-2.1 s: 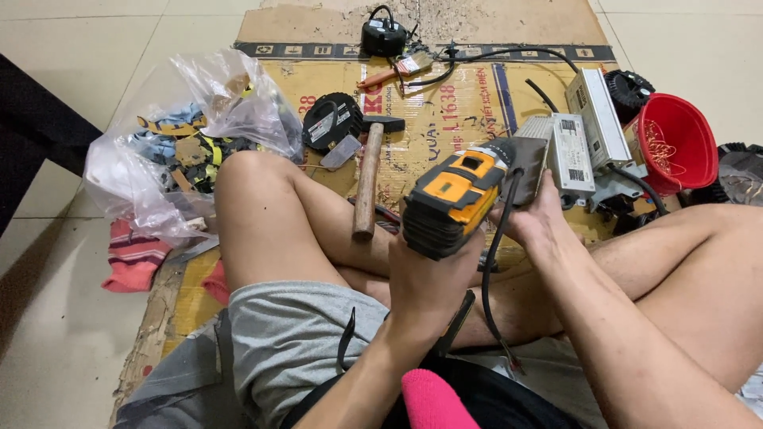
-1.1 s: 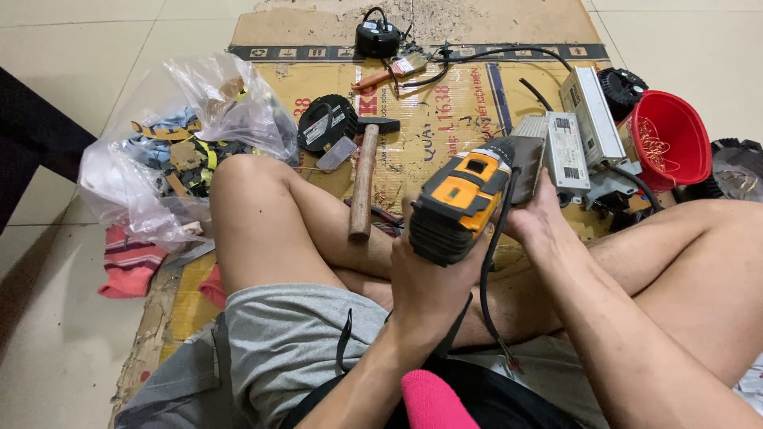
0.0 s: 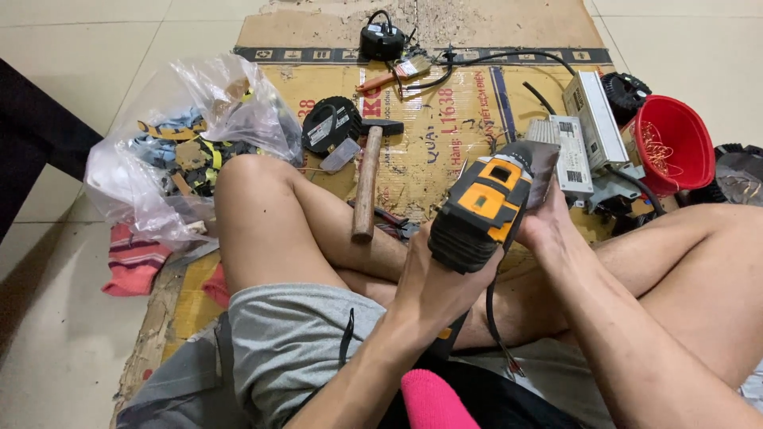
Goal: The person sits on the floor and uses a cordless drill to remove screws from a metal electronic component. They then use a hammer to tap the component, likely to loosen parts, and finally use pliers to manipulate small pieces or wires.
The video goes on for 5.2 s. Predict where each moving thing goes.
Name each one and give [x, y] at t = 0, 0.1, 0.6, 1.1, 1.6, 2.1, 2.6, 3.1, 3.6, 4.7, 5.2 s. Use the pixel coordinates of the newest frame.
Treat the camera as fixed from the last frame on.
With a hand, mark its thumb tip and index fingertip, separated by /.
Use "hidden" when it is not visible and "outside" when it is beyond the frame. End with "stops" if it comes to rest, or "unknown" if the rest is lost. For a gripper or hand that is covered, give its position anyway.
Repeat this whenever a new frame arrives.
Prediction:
orange and black cordless drill: [483, 209] [485, 208] [478, 205] [468, 201] [464, 200] [465, 198] [462, 196] [450, 202] [413, 181] [406, 190] [406, 190]
silver metal power supply with cable: [540, 169] [541, 168] [536, 166] [531, 167] [529, 165] [531, 163] [530, 161] [521, 167] [529, 160] [516, 157] [491, 157]
left hand: [503, 241]/[481, 250] [500, 240]/[481, 249] [504, 227]/[482, 230] [511, 226]/[481, 230] [514, 222]/[483, 225] [515, 221]/[483, 224] [501, 224]/[475, 230] [473, 232]/[464, 248] [437, 178]/[432, 184] [466, 161]/[470, 160] [451, 180]/[453, 185]
right hand: [544, 156]/[506, 161] [545, 155]/[506, 159] [545, 153]/[503, 156] [541, 159]/[506, 168] [538, 157]/[507, 167] [537, 157]/[509, 167] [542, 161]/[509, 172] [539, 170]/[508, 192] [549, 169]/[517, 165] [535, 169]/[498, 179] [492, 153]/[475, 187]

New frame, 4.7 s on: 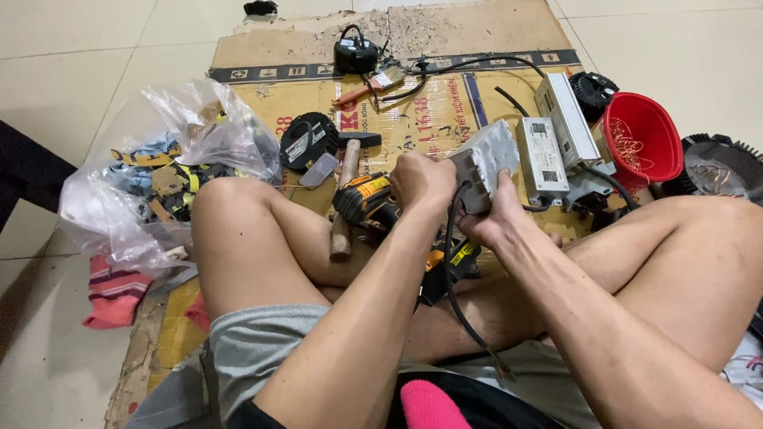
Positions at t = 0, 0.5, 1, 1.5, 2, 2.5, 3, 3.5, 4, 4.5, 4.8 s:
orange and black cordless drill: [381, 212] [381, 212] [381, 212] [381, 212] [382, 203] [381, 201] [384, 199] [355, 116] [243, 125] [221, 109] [271, 108]
silver metal power supply with cable: [486, 163] [462, 165] [467, 171] [467, 171] [462, 171] [479, 118] [476, 117] [500, 176] [500, 175] [506, 178] [506, 178]
wooden-handled hammer: [347, 181] [347, 181] [347, 181] [347, 181] [347, 181] [347, 181] [347, 181] [347, 181] [347, 181] [369, 160] [400, 146]
left hand: [439, 170]/[443, 168] [424, 190]/[427, 194] [455, 198]/[455, 203] [437, 208]/[444, 217] [411, 213]/[387, 230] [416, 199]/[405, 221] [407, 202]/[409, 211] [375, 144]/[379, 161] [271, 130]/[269, 142] [258, 122]/[254, 129] [355, 134]/[327, 124]
right hand: [508, 173]/[473, 185] [465, 160]/[452, 194] [463, 198]/[452, 190] [589, 126]/[576, 129] [417, 173]/[499, 181] [452, 157]/[523, 108] [496, 184]/[515, 97] [505, 212]/[501, 152] [465, 185]/[474, 157] [362, 188]/[374, 198] [406, 187]/[419, 186]

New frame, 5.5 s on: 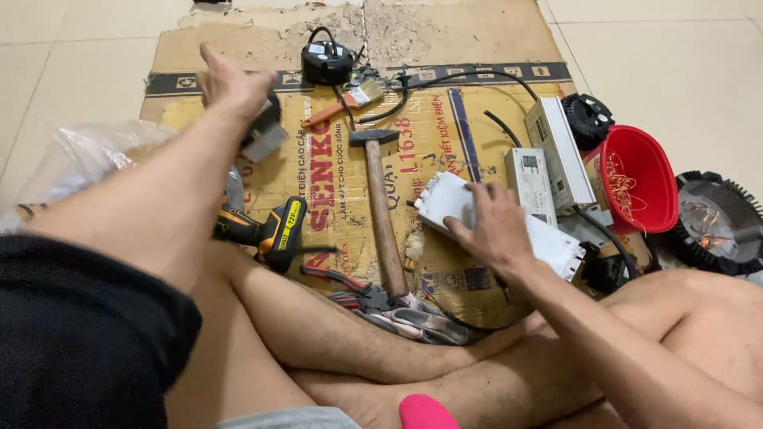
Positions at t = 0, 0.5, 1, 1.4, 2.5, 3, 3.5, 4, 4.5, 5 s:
silver metal power supply with cable: [501, 226] [498, 228] [485, 243] [491, 221] [443, 211] [434, 231] [438, 233] [437, 236] [438, 233] [428, 237]
wooden-handled hammer: [381, 212] [386, 212] [357, 182] [338, 180] stops
screwdriver with wrapped wooden handle: [414, 245] [414, 245] [414, 235] [415, 227] [349, 263] [338, 260] [337, 249] [336, 239] [336, 261] [333, 263]
round black plastic part with label: [262, 116] [222, 110] stops
small translucent plastic box: [265, 143] [245, 133] stops
small metal end plate: [427, 197] [430, 191] [408, 217] [432, 169] [378, 206] [371, 240] stops
left hand: [275, 75]/[197, 44] [446, 291]/[425, 255] [351, 253]/[347, 234] [441, 273]/[437, 258] [350, 265]/[348, 267] [346, 258]/[342, 253] [367, 247]/[355, 249] [339, 231]/[339, 236] [335, 258]/[344, 252] [338, 263]/[345, 255]
right hand: [444, 220]/[466, 189] [468, 248]/[478, 187] [458, 260]/[450, 199] [448, 234]/[476, 179] [409, 218]/[418, 184] [420, 263]/[409, 211] [418, 263]/[408, 211] [375, 244]/[381, 230] [383, 236]/[389, 230] [388, 230]/[385, 218]

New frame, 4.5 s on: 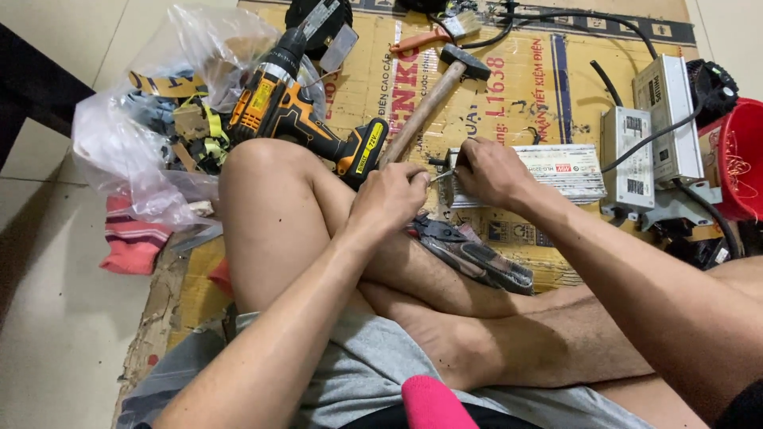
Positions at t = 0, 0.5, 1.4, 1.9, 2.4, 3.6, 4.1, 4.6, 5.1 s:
silver metal power supply with cable: [528, 175] [525, 175] [529, 186] [551, 198] [552, 202] stops
wooden-handled hammer: [422, 113] [422, 113] [422, 113] [422, 113] [422, 113] [422, 113] [422, 113] [435, 108] [450, 117]
screwdriver with wrapped wooden handle: [423, 181] [418, 183] [405, 177] [411, 177] hidden hidden [483, 155] [529, 136] [513, 139]
small metal end plate: [452, 176] [450, 176] [451, 195] [462, 189] [462, 187] [459, 181] [461, 184] stops
left hand: [427, 175]/[430, 176] [430, 181]/[430, 179] [418, 175]/[416, 166] [425, 175]/[424, 166] [444, 207]/[452, 206] [461, 194]/[454, 192] [522, 124]/[502, 149] [420, 141]/[407, 124] [478, 143]/[462, 166]
right hand: [461, 175]/[467, 170] [470, 167]/[469, 154] [466, 234]/[477, 171] [470, 211]/[497, 179] [472, 210]/[494, 181] [477, 207]/[493, 172] [477, 171]/[474, 167] [476, 166]/[491, 177] [468, 165]/[485, 179]

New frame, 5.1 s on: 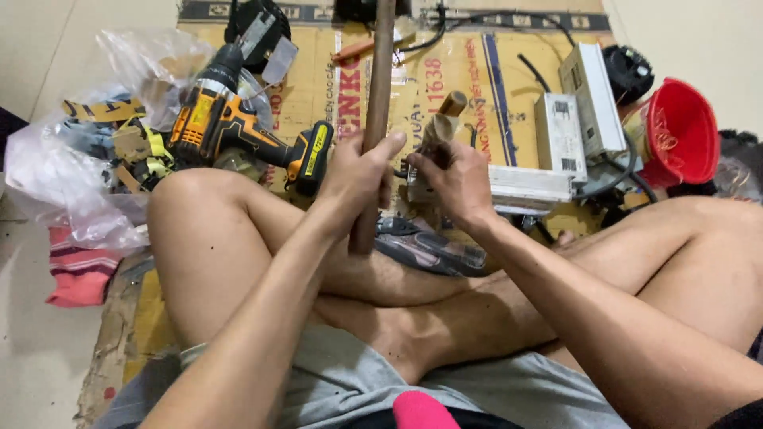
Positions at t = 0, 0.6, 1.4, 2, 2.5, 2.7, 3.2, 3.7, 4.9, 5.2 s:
wooden-handled hammer: [377, 113] [350, 239] [344, 236] [354, 236] [392, 204] [411, 188] [416, 164] [400, 190] [385, 162] [382, 178]
screwdriver with wrapped wooden handle: [441, 129] [434, 128] [456, 131] [454, 134] [440, 143] [442, 147] [442, 138] [438, 139] [425, 137] [422, 141]
left hand: [403, 133]/[394, 158] [380, 224]/[377, 236] [370, 236]/[358, 222] [379, 241]/[363, 224] [403, 218]/[395, 209] [424, 215]/[408, 209] [434, 186]/[405, 190] [421, 211]/[394, 209] [408, 188]/[380, 188] [400, 196]/[378, 195]
right hand: [406, 158]/[424, 170] [405, 166]/[423, 168] [414, 160]/[423, 169] [412, 162]/[423, 178] [410, 174]/[420, 177] [419, 184]/[414, 181] [428, 164]/[432, 191] [418, 177]/[426, 174] [413, 176]/[424, 179] [417, 186]/[422, 178]

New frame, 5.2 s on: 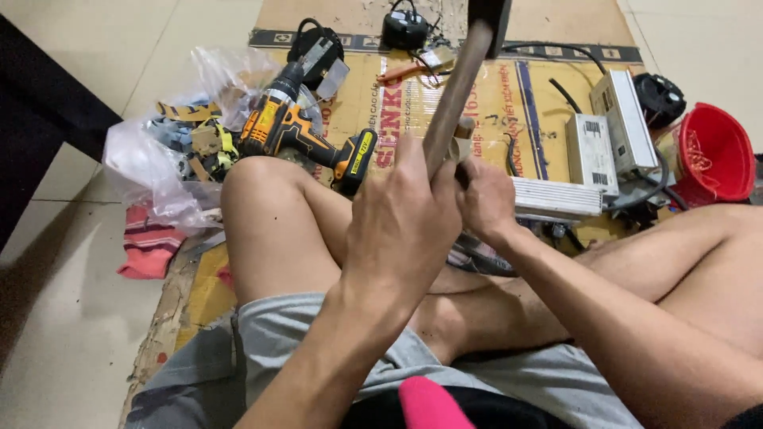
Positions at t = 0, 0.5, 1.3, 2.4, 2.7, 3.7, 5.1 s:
silver metal power supply with cable: [527, 198] [527, 198] [528, 178] [525, 179] [526, 180] [539, 137] [566, 179]
wooden-handled hammer: [434, 153] [409, 150] hidden [412, 160] stops
screwdriver with wrapped wooden handle: [461, 143] [459, 138] hidden [416, 146] [405, 161] hidden [444, 232]
small metal end plate: hidden hidden hidden [441, 179] [440, 180] [499, 123] [463, 166]
left hand: [451, 163]/[430, 167] [420, 155]/[409, 160] [477, 103]/[472, 125] [436, 147]/[426, 162] [407, 145]/[394, 169] [463, 163]/[430, 160] [493, 170]/[473, 165]
right hand: [454, 184]/[460, 177] [443, 175]/[460, 169] [460, 203]/[489, 179] [464, 198]/[487, 179] [467, 202]/[489, 182] [521, 144]/[544, 124] [479, 169]/[479, 164]

